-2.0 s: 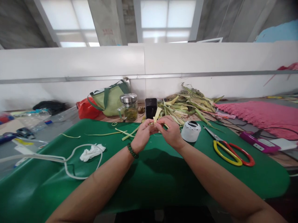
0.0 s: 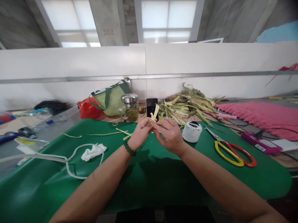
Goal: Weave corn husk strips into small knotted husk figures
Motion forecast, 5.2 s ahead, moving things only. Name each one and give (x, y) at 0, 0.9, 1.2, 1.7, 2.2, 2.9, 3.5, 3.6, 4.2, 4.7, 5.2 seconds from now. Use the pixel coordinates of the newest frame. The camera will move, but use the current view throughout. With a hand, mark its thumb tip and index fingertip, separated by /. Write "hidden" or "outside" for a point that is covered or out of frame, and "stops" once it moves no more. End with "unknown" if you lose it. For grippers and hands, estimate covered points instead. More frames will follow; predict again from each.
left hand: (158, 122)/(156, 124) (160, 124)/(157, 127) (159, 122)/(155, 127) (157, 123)/(157, 126) (157, 123)/(157, 123) (155, 126)/(154, 125) (157, 127)/(158, 128) (158, 127)/(158, 129) (163, 130)/(164, 120) (160, 124)/(160, 125) (157, 122)/(152, 122)
right hand: (156, 129)/(151, 128) (157, 128)/(156, 128) (160, 124)/(160, 126) (156, 126)/(155, 127) (160, 125)/(157, 122) (158, 130)/(154, 127) (156, 125)/(158, 127) (157, 124)/(158, 126) (159, 124)/(162, 129) (161, 123)/(162, 125) (162, 126)/(158, 124)

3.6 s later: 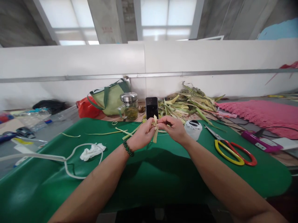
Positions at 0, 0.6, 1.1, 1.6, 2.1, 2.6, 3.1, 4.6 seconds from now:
left hand: (157, 127)/(158, 128) (163, 130)/(164, 119) (159, 123)/(160, 124) (157, 121)/(152, 121) (160, 125)/(157, 125) (158, 124)/(156, 124) (160, 127)/(159, 128) (155, 126)/(155, 129)

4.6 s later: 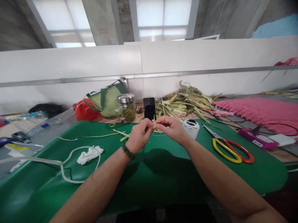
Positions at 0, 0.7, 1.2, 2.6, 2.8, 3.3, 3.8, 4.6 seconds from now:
knotted pale corn husk strip figure: (154, 125) (158, 130) (158, 129) (155, 128) (155, 128) (149, 123) (147, 125) (149, 127)
left hand: (153, 127)/(152, 129) (154, 130)/(156, 133) (160, 130)/(161, 130) (158, 129)/(158, 135) (156, 130)/(158, 135) (149, 124)/(151, 124) (152, 122)/(150, 126) (155, 124)/(154, 131)
right hand: (156, 125)/(156, 126) (158, 126)/(160, 130) (157, 125)/(157, 128) (157, 118)/(158, 124) (156, 119)/(158, 124) (150, 114)/(152, 117) (150, 124)/(153, 130) (149, 121)/(155, 129)

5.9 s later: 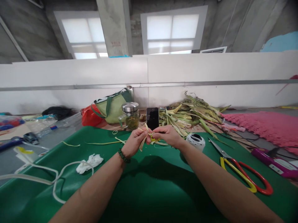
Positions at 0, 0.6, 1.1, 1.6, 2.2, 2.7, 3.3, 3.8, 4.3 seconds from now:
left hand: (150, 131)/(152, 135) (151, 131)/(153, 130) (152, 129)/(152, 130) (153, 131)/(153, 133) (150, 128)/(147, 134) (152, 130)/(147, 136) (149, 129)/(147, 133) (153, 130)/(152, 136) (151, 130)/(152, 129)
right hand: (151, 136)/(150, 136) (150, 133)/(148, 131) (151, 133)/(153, 136) (155, 130)/(157, 134) (150, 137)/(151, 138) (150, 138)/(149, 138) (150, 137)/(149, 136) (150, 138)/(150, 138) (149, 132)/(149, 139)

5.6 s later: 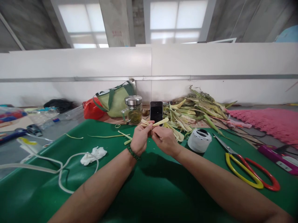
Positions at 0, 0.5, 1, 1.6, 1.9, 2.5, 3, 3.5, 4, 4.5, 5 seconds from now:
knotted pale corn husk strip figure: (153, 125) (154, 121) (153, 128) (154, 125) (152, 125) (157, 131) (157, 130) (156, 130) (157, 132) (154, 131) (156, 133)
left hand: (156, 123)/(154, 122) (154, 124)/(154, 118) (158, 133)/(158, 133) (157, 127)/(155, 128) (158, 125)/(158, 129) (163, 135)/(160, 142) (163, 133)/(157, 138) (164, 132)/(159, 136) (163, 134)/(159, 137) (163, 134)/(158, 137) (162, 135)/(156, 134)
right hand: (152, 132)/(154, 140) (160, 123)/(158, 126) (156, 128)/(155, 131) (157, 126)/(158, 129) (156, 127)/(156, 130) (158, 128)/(165, 135) (160, 125)/(165, 133) (158, 125)/(165, 133) (158, 125)/(165, 133) (155, 128)/(163, 138) (158, 127)/(164, 137)

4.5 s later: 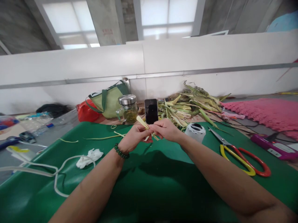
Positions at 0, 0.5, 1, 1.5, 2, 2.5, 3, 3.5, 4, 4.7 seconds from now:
left hand: (157, 131)/(153, 135) (156, 132)/(150, 132) (154, 129)/(149, 131) (155, 133)/(151, 132) (153, 126)/(151, 131) (150, 122)/(153, 129) (153, 133)/(152, 135) (147, 124)/(151, 125) (152, 127)/(154, 123) (151, 122)/(153, 127)
right hand: (150, 126)/(158, 135) (152, 125)/(159, 134) (158, 113)/(160, 130) (149, 125)/(158, 138) (151, 119)/(158, 134) (150, 124)/(155, 132) (150, 127)/(150, 117) (149, 125)/(150, 125) (150, 125)/(150, 125) (151, 125)/(153, 126)

